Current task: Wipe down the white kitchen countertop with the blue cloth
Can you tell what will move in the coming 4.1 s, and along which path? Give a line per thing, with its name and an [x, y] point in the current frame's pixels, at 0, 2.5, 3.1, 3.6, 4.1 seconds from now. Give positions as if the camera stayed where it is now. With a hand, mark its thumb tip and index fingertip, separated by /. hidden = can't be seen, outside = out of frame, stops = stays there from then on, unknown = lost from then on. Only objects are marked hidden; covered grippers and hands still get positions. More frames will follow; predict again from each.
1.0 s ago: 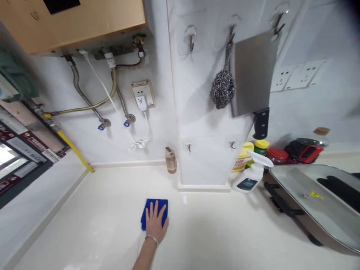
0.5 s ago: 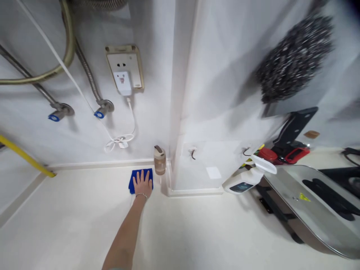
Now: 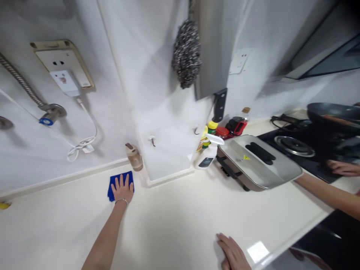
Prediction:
blue cloth: [121, 186] [155, 214] [186, 194] [242, 227] outside
right hand: [227, 260]/[219, 243] [147, 229]/[146, 209] [185, 200]/[179, 189] [238, 238]/[232, 219] outside/[207, 262]

